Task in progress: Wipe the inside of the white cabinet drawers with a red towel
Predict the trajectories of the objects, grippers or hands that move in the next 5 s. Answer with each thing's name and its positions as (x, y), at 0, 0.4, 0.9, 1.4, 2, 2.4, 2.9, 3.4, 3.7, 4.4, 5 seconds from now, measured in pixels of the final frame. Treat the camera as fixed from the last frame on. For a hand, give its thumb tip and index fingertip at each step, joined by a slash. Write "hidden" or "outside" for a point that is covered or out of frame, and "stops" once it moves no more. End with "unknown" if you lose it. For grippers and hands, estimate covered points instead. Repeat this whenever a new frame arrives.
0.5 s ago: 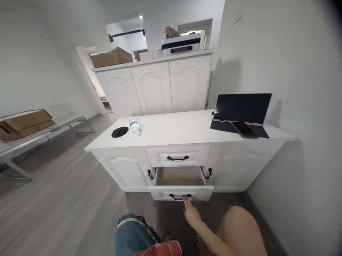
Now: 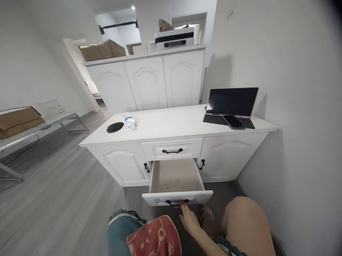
red patterned towel: hidden hidden (168, 182) (168, 182) (186, 183) (190, 177) (185, 167) (170, 169) (165, 174) (174, 188) (148, 182)
right hand: (184, 217)/(179, 203) (184, 215)/(178, 204) (183, 214)/(178, 203) (188, 199)/(181, 195) (188, 193)/(184, 192) (187, 194)/(185, 193) (186, 193)/(185, 193) (188, 194)/(185, 192) (188, 194)/(185, 193) (187, 193)/(185, 193) (194, 191)/(191, 190)

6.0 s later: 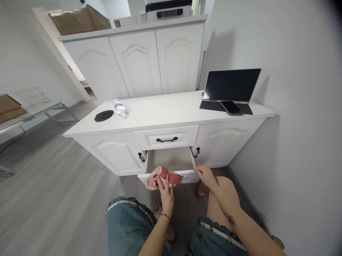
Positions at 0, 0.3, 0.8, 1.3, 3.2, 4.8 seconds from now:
red patterned towel: (164, 177) (179, 175) (188, 181) (185, 181) (158, 185) hidden
white drawer with black handle: (170, 178) (170, 178) (170, 176) (170, 176) (170, 175) (168, 157)
left hand: (171, 185)/(167, 175) (186, 187)/(189, 176) (186, 190)/(191, 183) (177, 189)/(185, 186) (159, 182)/(158, 183) unknown
right hand: (195, 167)/(193, 172) (198, 166)/(193, 166) (197, 164)/(193, 161) (196, 165)/(193, 162) (191, 168)/(190, 163) (171, 160)/(170, 160)

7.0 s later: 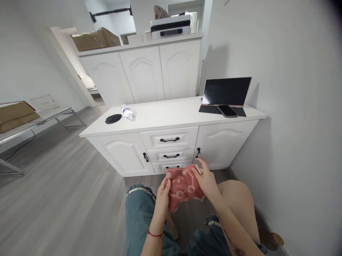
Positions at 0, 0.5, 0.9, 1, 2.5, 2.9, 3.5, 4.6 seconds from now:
red patterned towel: (184, 186) (183, 185) (176, 192) (177, 195) hidden hidden (128, 174) (172, 152)
white drawer with black handle: (169, 139) (169, 139) (169, 139) (169, 139) (169, 139) (170, 140) (172, 163) (172, 168)
left hand: (169, 179)/(171, 175) (178, 190)/(178, 181) (173, 204)/(173, 187) (172, 203)/(173, 187) unknown
right hand: (192, 167)/(195, 158) (191, 167)/(194, 157) (194, 169)/(188, 175) (194, 170)/(186, 176) (169, 151)/(169, 144) (168, 147)/(169, 143) (171, 169)/(172, 170) (173, 175)/(171, 173)

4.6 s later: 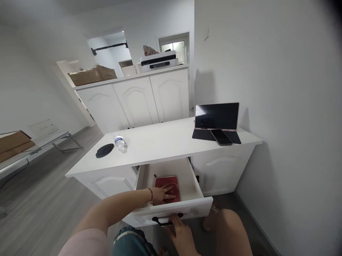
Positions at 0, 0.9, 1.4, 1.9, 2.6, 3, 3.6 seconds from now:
red patterned towel: (168, 189) (181, 172) (178, 168) (168, 177) (154, 190) (156, 194) (176, 189)
left hand: (166, 207)/(176, 199) (187, 183)/(187, 174) (185, 174)/(181, 163) unknown

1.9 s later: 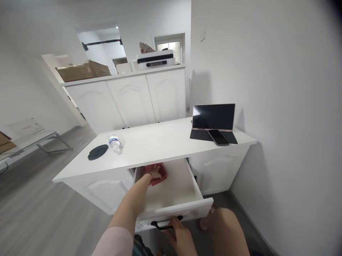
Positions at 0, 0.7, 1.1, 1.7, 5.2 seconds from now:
red patterned towel: (166, 178) (151, 192) (154, 196) (174, 191) hidden
white drawer with black handle: (167, 217) (168, 217) (168, 218) (168, 217) (163, 171)
right hand: (169, 230)/(168, 228) (168, 229)/(168, 229) (168, 229)/(168, 228) (169, 229)/(168, 229) (170, 198)/(167, 190)

